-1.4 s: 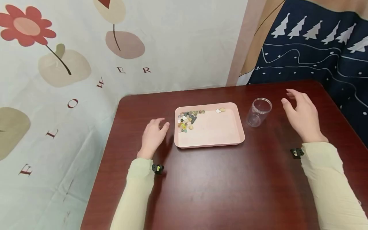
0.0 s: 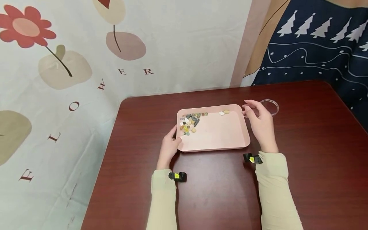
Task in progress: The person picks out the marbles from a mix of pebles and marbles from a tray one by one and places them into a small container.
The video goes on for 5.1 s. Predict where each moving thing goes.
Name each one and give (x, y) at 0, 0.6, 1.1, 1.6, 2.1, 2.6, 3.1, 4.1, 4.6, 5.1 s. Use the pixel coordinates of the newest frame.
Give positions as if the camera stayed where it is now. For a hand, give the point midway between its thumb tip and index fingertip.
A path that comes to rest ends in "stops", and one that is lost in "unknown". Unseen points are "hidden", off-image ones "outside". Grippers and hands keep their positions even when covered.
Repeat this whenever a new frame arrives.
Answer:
brownish glass marble: (206, 114) (206, 114) (206, 114) (206, 114) (206, 114) (206, 114) (206, 114) (208, 116) (217, 116) (249, 122)
right hand: (241, 104) (229, 102) (215, 107) (208, 112) (206, 105) (207, 105) (205, 112) (205, 120) (212, 118) (245, 124)

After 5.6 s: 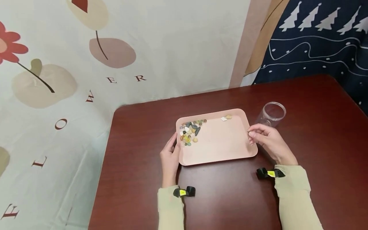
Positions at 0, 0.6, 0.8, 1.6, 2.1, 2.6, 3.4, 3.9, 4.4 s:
brownish glass marble: (248, 132) (250, 132) (251, 134) (256, 133) (267, 126) (284, 117) (286, 115) stops
right hand: (245, 134) (246, 135) (247, 135) (252, 135) (262, 127) (278, 118) (281, 115) stops

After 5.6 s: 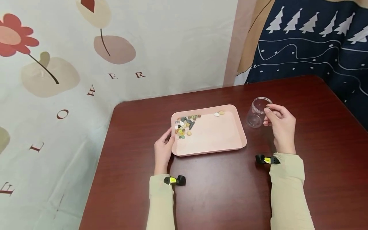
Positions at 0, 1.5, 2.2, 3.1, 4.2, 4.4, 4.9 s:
right hand: (262, 108) (265, 110) (239, 117) (221, 117) (201, 110) (199, 110) (194, 113)

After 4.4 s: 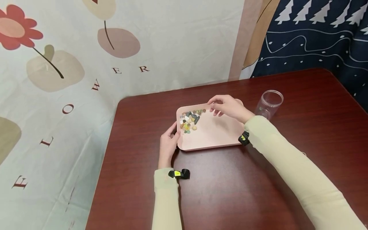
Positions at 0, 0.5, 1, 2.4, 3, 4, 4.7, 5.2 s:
olive glass marble: (204, 111) (204, 111) (204, 111) (204, 113) (205, 113) (210, 112) (222, 114) (233, 112)
right hand: (204, 105) (199, 109) (198, 111) (199, 116) (201, 119) (205, 113) (217, 116) (228, 113)

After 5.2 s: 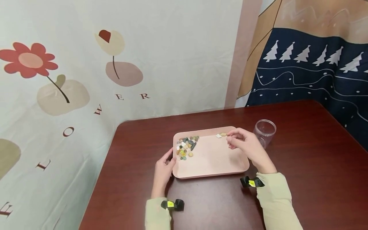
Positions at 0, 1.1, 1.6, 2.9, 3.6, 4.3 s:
olive glass marble: (227, 136) (243, 131) (249, 129) (272, 125) stops
right hand: (223, 137) (239, 131) (246, 129) (268, 127) (268, 129) (266, 130)

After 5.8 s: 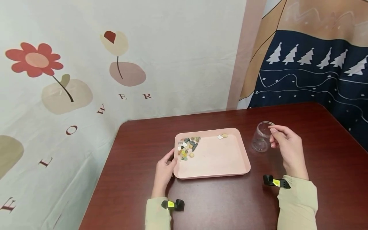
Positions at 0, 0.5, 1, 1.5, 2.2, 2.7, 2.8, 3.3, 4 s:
right hand: (267, 129) (249, 128) (232, 132) (206, 133) (196, 136) (193, 138) (192, 138) (191, 140) (194, 142)

